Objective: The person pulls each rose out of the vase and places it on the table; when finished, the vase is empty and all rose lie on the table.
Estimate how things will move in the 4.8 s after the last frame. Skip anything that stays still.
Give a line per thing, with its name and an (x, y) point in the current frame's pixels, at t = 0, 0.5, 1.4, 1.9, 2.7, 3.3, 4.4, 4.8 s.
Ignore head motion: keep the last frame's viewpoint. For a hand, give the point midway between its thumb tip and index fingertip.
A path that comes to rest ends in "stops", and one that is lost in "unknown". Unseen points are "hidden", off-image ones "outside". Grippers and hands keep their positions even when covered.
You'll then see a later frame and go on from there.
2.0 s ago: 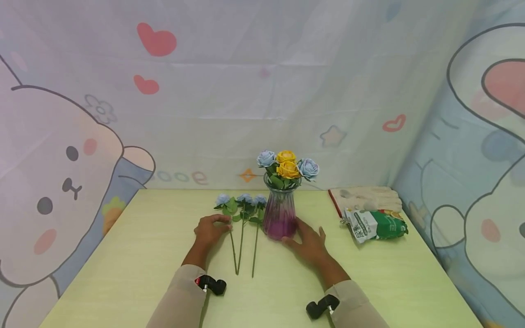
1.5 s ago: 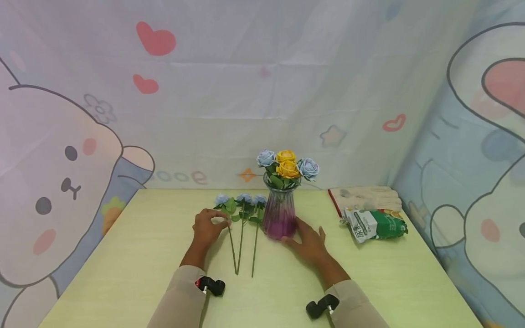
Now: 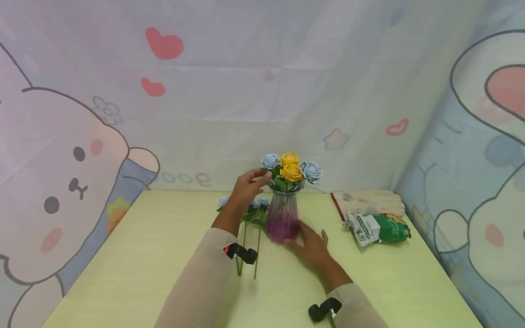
light blue rose: (270, 161) (270, 162) (272, 160) (256, 147) (248, 139) (242, 137) (230, 144) (218, 148)
left hand: (267, 172) (266, 171) (272, 170) (259, 158) (258, 159) (261, 164) (265, 168) (258, 165)

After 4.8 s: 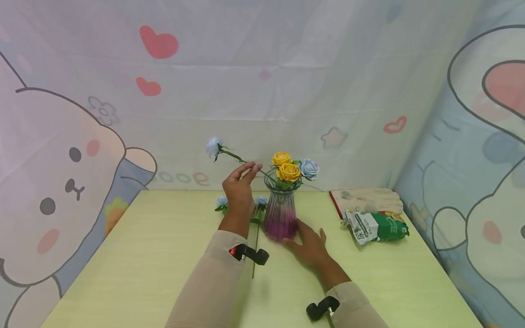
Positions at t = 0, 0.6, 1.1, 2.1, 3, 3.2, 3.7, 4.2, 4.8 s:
light blue rose: (215, 147) (194, 160) (181, 172) (193, 169) (206, 188) (207, 191) (213, 197) (216, 201) (215, 201)
left hand: (255, 164) (238, 165) (229, 167) (220, 185) (218, 216) (217, 219) stops

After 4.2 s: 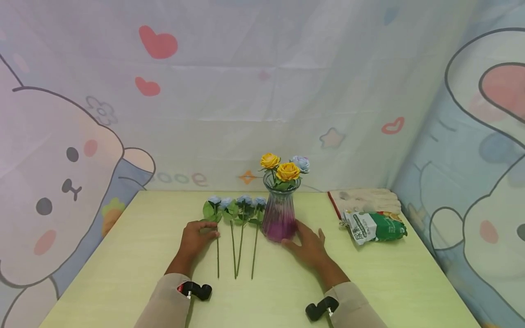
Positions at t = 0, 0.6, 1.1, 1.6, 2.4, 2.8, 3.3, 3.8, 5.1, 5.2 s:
yellow rose: (287, 171) (287, 171) (287, 171) (287, 171) (287, 171) (287, 171) (287, 171) (290, 172) (245, 152) (248, 154)
left hand: (219, 225) (218, 222) (217, 219) (233, 204) (265, 188) (278, 184) (281, 182) (281, 180) (259, 171) (258, 171)

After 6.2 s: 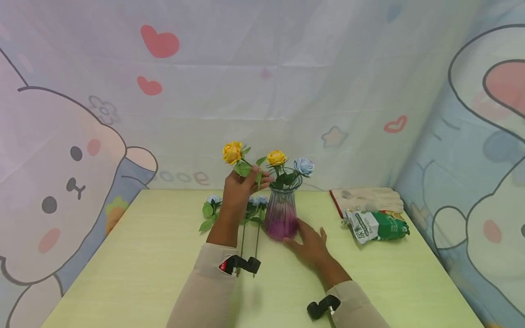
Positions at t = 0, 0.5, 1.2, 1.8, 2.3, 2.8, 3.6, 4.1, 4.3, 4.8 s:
yellow rose: (233, 153) (228, 151) (223, 150) (211, 150) (186, 163) (170, 170) (186, 173) (182, 184) (184, 186) (190, 196)
left hand: (259, 167) (258, 174) (258, 173) (255, 169) (237, 169) (219, 172) (213, 199) (202, 212) (199, 214) (200, 222)

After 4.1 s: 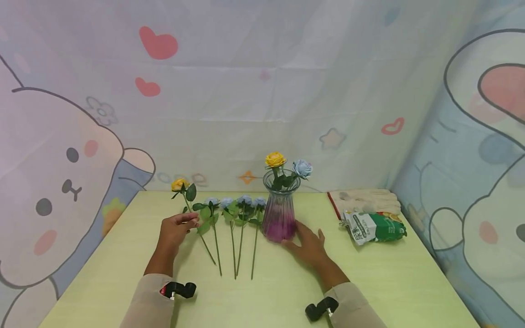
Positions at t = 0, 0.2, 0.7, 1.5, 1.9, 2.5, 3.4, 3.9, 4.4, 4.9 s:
yellow rose: (180, 186) (183, 187) (188, 198) (193, 201) stops
left hand: (200, 213) (197, 215) (198, 224) (197, 226) (197, 222) (217, 207) (253, 182) (263, 172) (271, 171) (273, 170)

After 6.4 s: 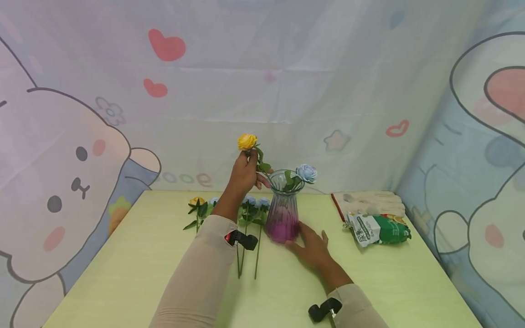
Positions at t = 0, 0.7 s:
left hand: (254, 148) (261, 169)

